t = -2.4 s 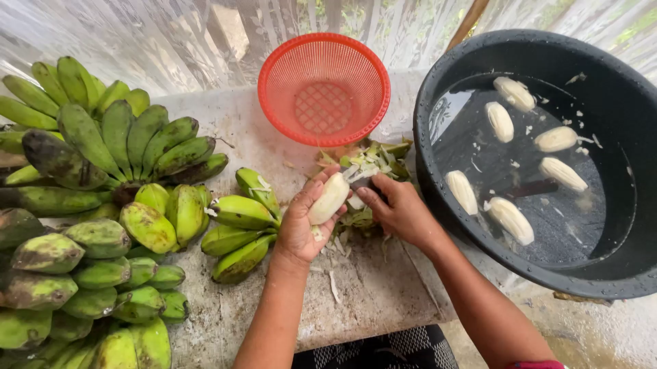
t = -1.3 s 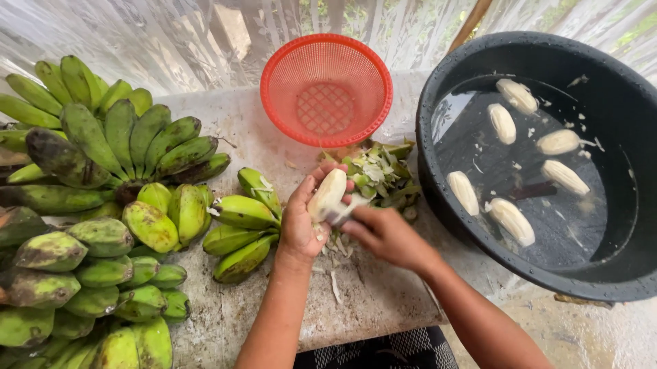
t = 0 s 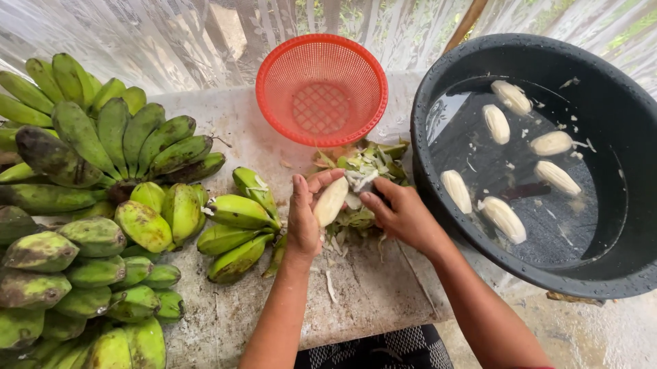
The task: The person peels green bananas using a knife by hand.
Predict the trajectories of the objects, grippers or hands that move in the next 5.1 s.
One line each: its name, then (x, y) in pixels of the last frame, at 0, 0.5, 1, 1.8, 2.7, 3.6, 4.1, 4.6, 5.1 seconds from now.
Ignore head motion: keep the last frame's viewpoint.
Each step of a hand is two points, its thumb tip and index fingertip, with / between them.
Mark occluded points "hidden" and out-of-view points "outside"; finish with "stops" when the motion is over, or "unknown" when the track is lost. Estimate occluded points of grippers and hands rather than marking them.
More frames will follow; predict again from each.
peeled banana: (330, 201) (325, 195) (334, 204) (345, 211) (343, 194) (338, 201) (416, 201) (446, 171) (446, 171)
kitchen knife: (368, 184) (378, 190) (359, 204) (356, 193) (361, 229) (388, 238) (467, 198) (471, 176) (252, 205)
left hand: (293, 176)/(340, 172) (316, 185)/(327, 169) (327, 198)/(332, 186) (341, 207)/(345, 196) (329, 194)/(326, 176) (332, 210)/(317, 184) (352, 228)/(355, 213) (240, 210)/(217, 198) (224, 210)/(210, 188)
right hand: (362, 195)/(368, 204) (379, 197)/(368, 196) (362, 221)/(351, 180) (364, 208)/(351, 185) (354, 244)/(367, 187) (388, 195)/(369, 199) (435, 205)/(435, 183) (453, 174)/(453, 163) (252, 233)/(247, 188)

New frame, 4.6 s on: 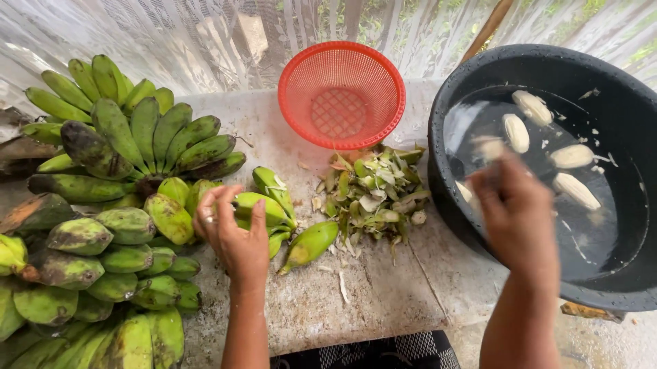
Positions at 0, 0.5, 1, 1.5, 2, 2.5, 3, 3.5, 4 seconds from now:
kitchen knife: (493, 179) (275, 198) (347, 231) (433, 234) (422, 228) (363, 218) (370, 218) (396, 222) (401, 203)
single green banana: hidden hidden (325, 226) (387, 212) (375, 203) (355, 199) (364, 209) (362, 221) (292, 185)
small bunch of green bananas: (263, 213) (270, 216) (279, 211) (276, 207) (292, 200) stops
left hand: (263, 203)/(243, 190) (249, 202)/(237, 180) (280, 196)/(288, 180) (271, 191)/(276, 177) (389, 227)/(376, 191) (367, 226)/(361, 188) (380, 230)/(367, 196) (374, 231)/(363, 198) (277, 180)/(291, 168)
right hand: (475, 177)/(475, 166) (274, 225)/(271, 182) (330, 247)/(337, 209) (398, 233)/(414, 213) (401, 230)/(407, 206) (374, 238)/(371, 186) (377, 239)/(372, 196) (394, 198)/(382, 198) (393, 185)/(420, 144)

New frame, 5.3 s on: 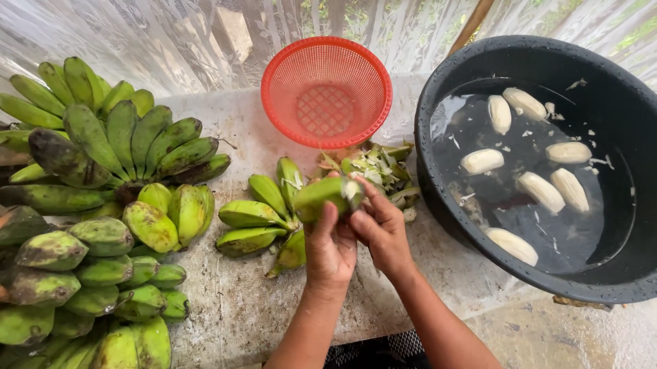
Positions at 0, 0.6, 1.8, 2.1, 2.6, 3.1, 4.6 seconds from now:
kitchen knife: (352, 197) (402, 231) (377, 228) (382, 220) (346, 205) (354, 218) (350, 224)
single green banana: (323, 198) (291, 209) (328, 198) (323, 189) (333, 188) (330, 192) (323, 190)
left hand: (331, 209)/(323, 182) (301, 211)/(300, 186) (341, 214)/(336, 170) (317, 191)/(329, 164) (348, 212)/(335, 165) (346, 212)/(330, 170) (311, 196)/(317, 170)
right hand: (355, 214)/(356, 177) (393, 184)/(389, 159) (369, 213)/(352, 178) (389, 191)/(359, 176) (347, 223)/(343, 180) (351, 223)/(341, 186) (351, 244)/(345, 189)

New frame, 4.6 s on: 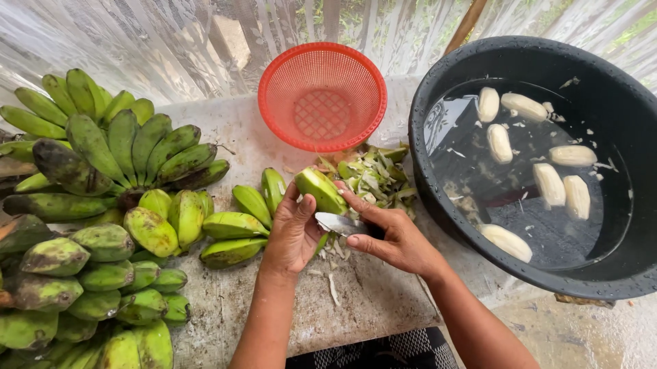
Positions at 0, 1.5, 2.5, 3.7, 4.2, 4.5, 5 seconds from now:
kitchen knife: (347, 224) (355, 227) (342, 213) (363, 227) (359, 227) (385, 219) (338, 220)
single green banana: (320, 192) (321, 193) (320, 192) (313, 193) (316, 187) (289, 181) (304, 188)
left hand: (308, 198)/(314, 172) (319, 204)/(310, 169) (322, 209)/(311, 171) (318, 209)/(296, 176) (303, 191)/(302, 170) (274, 183)/(277, 165) (289, 192)/(295, 165)
right hand: (348, 244)/(342, 190) (347, 222)/(338, 192) (339, 222)/(335, 177) (356, 190)/(347, 190) (356, 193)/(344, 178) (379, 192)/(374, 164) (335, 239)/(337, 179)

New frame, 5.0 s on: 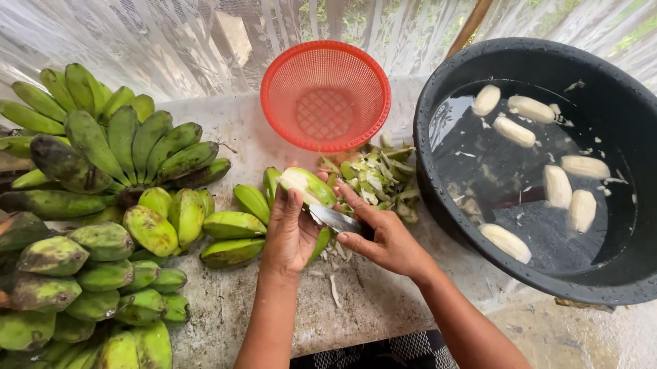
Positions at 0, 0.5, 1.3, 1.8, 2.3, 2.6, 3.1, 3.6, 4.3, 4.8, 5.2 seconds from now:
kitchen knife: (341, 220) (355, 219) (346, 217) (353, 235) (372, 215) (341, 208) (345, 219) (352, 235) (368, 236) (356, 240) (347, 230)
single green banana: (307, 188) (316, 197) (318, 202) (319, 199) (292, 197) (310, 196) (321, 201) (319, 202) (321, 206) (314, 198) (314, 201)
left hand: (292, 192)/(298, 164) (304, 194)/(309, 172) (311, 212)/(304, 173) (327, 214)/(309, 179) (277, 207)/(277, 177) (310, 210)/(303, 177) (329, 215)/(317, 180) (332, 217)/(314, 181) (324, 219)/(320, 185) (309, 206)/(306, 178) (319, 213)/(310, 183)
right hand: (337, 240)/(341, 179) (347, 235)/(340, 200) (347, 231)/(338, 191) (348, 211)/(334, 191) (365, 192)/(357, 169) (339, 223)/(342, 175) (341, 232)/(332, 185) (338, 224)/(330, 188) (363, 208)/(341, 196) (343, 230)/(338, 191) (340, 223)/(334, 196)

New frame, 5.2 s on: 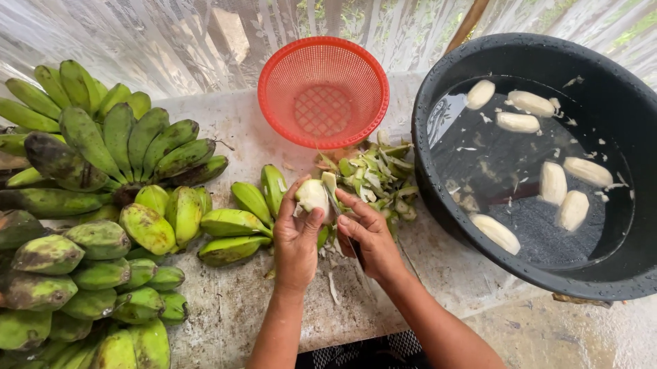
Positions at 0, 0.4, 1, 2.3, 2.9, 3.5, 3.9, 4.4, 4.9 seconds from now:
kitchen knife: (347, 228) (366, 227) (337, 224) (363, 228) (365, 237) (388, 218) (334, 219) (365, 244) (398, 213)
single green banana: (313, 198) (309, 193) (309, 191) (322, 203) (316, 195) (290, 199) (322, 202) (327, 206) (284, 193)
left hand: (319, 210)/(310, 180) (299, 198)/(300, 176) (303, 196)/(295, 172) (323, 214)/(309, 176) (314, 207)/(300, 175) (293, 199)/(277, 173) (334, 217)/(323, 182) (346, 219)/(330, 184) (285, 206)/(279, 175)
right hand: (340, 220)/(334, 194) (361, 199)/(346, 203) (334, 241)/(338, 191) (354, 222)/(341, 197) (364, 201)/(350, 195) (367, 191)/(383, 145) (336, 238)/(329, 192) (355, 217)/(337, 194) (395, 183)/(373, 166)

